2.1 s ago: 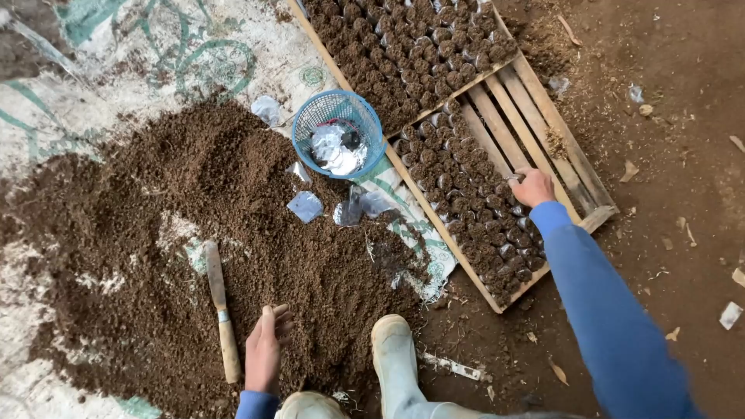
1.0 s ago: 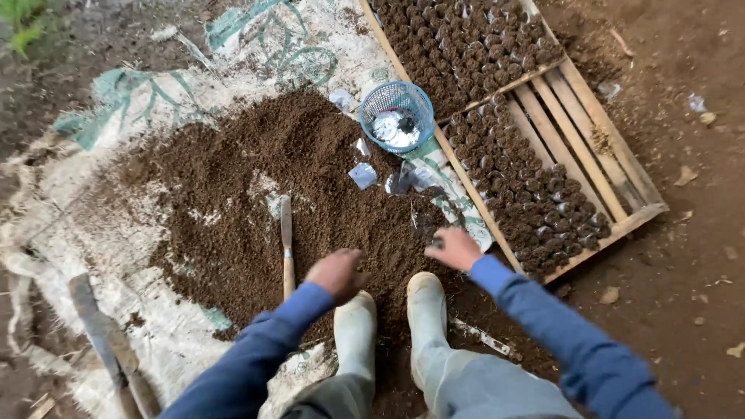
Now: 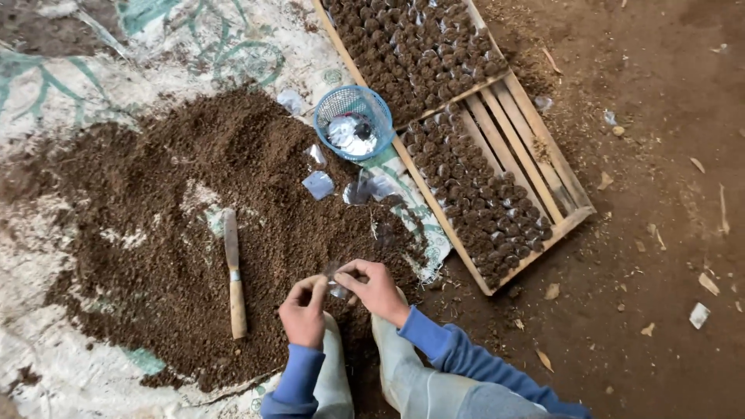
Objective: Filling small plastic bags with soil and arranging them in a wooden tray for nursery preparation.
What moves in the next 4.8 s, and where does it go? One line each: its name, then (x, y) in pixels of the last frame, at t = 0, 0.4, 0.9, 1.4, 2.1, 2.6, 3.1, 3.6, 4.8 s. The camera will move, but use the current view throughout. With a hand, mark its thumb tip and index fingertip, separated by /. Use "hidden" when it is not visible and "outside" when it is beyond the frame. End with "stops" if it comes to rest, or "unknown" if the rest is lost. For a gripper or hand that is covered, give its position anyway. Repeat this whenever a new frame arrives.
small clear plastic bag: (336, 283) (358, 283) (369, 276) (360, 269) (362, 272) (367, 284) (363, 274) (367, 273) (324, 293)
left hand: (321, 285)/(322, 281) (328, 274)/(329, 281) (343, 275)/(340, 273) (334, 274)/(328, 271) (331, 275)/(330, 274) (337, 275)/(337, 284) (350, 278)/(334, 281) (338, 284)/(338, 281) (320, 283)/(307, 282)
right hand: (339, 281)/(336, 275) (358, 267)/(353, 272) (354, 263)/(353, 280) (345, 278)/(344, 271) (341, 271)/(340, 272) (343, 286)/(342, 280) (348, 275)/(348, 270) (356, 271)/(359, 268) (336, 274)/(328, 270)

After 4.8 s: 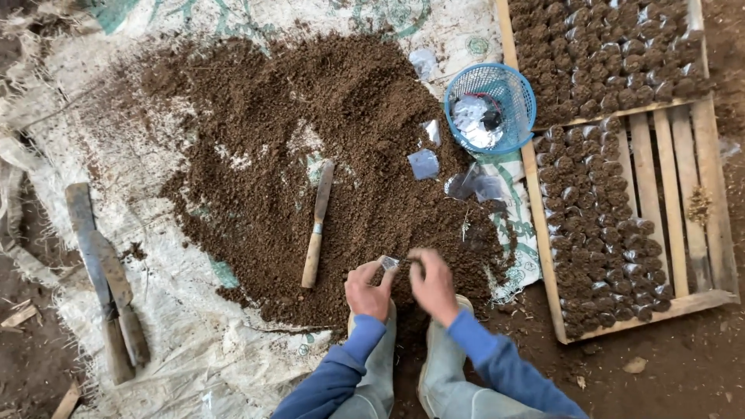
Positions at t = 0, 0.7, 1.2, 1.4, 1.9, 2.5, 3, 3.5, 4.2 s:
small clear plastic bag: (388, 263) (351, 245) (356, 239) (353, 238) (359, 234) (403, 255) (406, 261) (407, 265) (415, 268)
left hand: (397, 267)/(383, 262) (360, 246)/(345, 244) (364, 241)/(348, 240) (363, 241)/(347, 241) (365, 238)/(350, 234) (407, 257)/(402, 247) (405, 265)/(405, 255) (400, 283)/(402, 257) (414, 270)/(412, 269)
right hand: (415, 264)/(408, 257) (412, 313)/(382, 258) (404, 271)/(382, 256) (398, 262)/(393, 259) (367, 279)/(367, 260) (429, 248)/(424, 242) (425, 263)/(421, 256) (421, 272)/(413, 249) (420, 267)/(421, 259)

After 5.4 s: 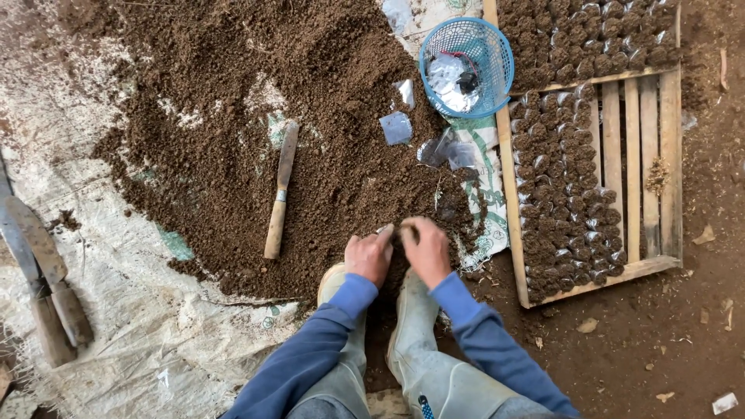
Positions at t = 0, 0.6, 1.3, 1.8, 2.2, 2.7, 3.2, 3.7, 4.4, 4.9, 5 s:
small clear plastic bag: (391, 236) (385, 234) (387, 236) (387, 235) (376, 245) (383, 240) (390, 237) (393, 227) (384, 239) (391, 241) (391, 241)
left hand: (388, 239)/(390, 228) (381, 236)/(383, 222) (386, 248)/(385, 229) (386, 248)/(389, 231) (379, 244)/(382, 224) (382, 246)/(385, 224) (385, 251)/(389, 228) (391, 236)/(381, 217) (369, 217)/(389, 236) (383, 223)/(397, 237) (387, 222)/(394, 235)
right hand: (407, 229)/(403, 223) (404, 249)/(397, 232) (393, 235)/(395, 224) (397, 239)/(398, 233) (391, 259)/(403, 228) (398, 240)/(399, 232) (395, 238)/(398, 225) (405, 229)/(405, 225) (403, 244)/(397, 235) (400, 237)/(395, 233) (400, 230)/(397, 226)

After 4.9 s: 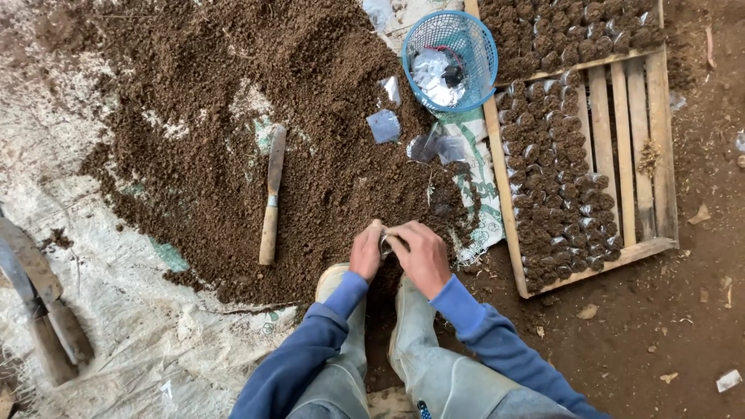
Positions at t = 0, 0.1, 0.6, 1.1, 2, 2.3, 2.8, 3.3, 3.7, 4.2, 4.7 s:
left hand: (377, 224)/(391, 237) (381, 222)/(389, 235) (358, 213)/(382, 227) (367, 216)/(385, 231) (371, 217)/(390, 233) (374, 219)/(386, 239) (371, 216)/(387, 238) (369, 216)/(393, 238) (357, 211)/(383, 228) (361, 212)/(382, 235) (363, 212)/(382, 241)
right hand: (394, 237)/(389, 233) (394, 229)/(391, 226) (397, 252)/(391, 242) (395, 233)/(391, 224) (386, 248)/(386, 244) (391, 237)/(383, 229) (399, 239)/(391, 235) (392, 255)/(379, 247) (404, 240)/(404, 223) (398, 247)/(398, 240) (402, 233)/(388, 220)

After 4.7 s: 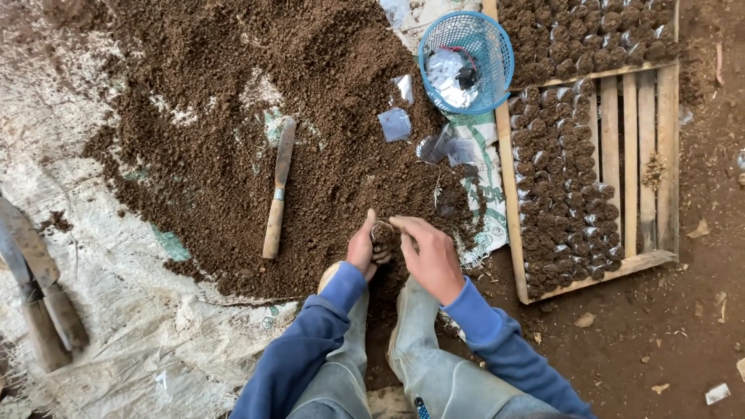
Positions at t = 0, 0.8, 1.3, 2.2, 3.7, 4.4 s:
small clear plastic bag: (382, 233) (381, 234) (387, 235) (388, 239) (391, 243) (395, 240)
left hand: (368, 208)/(385, 237) (370, 211)/(388, 230) (376, 214)/(392, 234) (385, 214)/(392, 240) (387, 221)/(397, 241) (392, 216)/(397, 243)
right hand: (407, 231)/(393, 217) (394, 246)/(387, 242) (387, 242)/(388, 237) (399, 236)/(396, 230) (396, 236)/(394, 235) (404, 238)/(401, 231)

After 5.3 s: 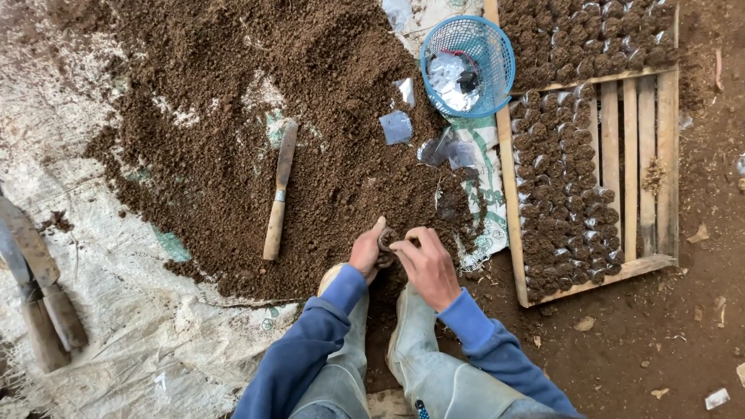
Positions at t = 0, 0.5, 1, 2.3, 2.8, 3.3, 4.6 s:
left hand: (381, 218)/(387, 245) (376, 212)/(390, 238) (367, 206)/(377, 235) (366, 208)/(381, 236) (369, 209)/(383, 238) stops
right hand: (402, 248)/(396, 247) (400, 249)/(388, 245) (394, 263)/(399, 231) (388, 280)/(395, 253) (401, 244)/(395, 237) (397, 246)/(387, 234) (393, 247)/(394, 231)

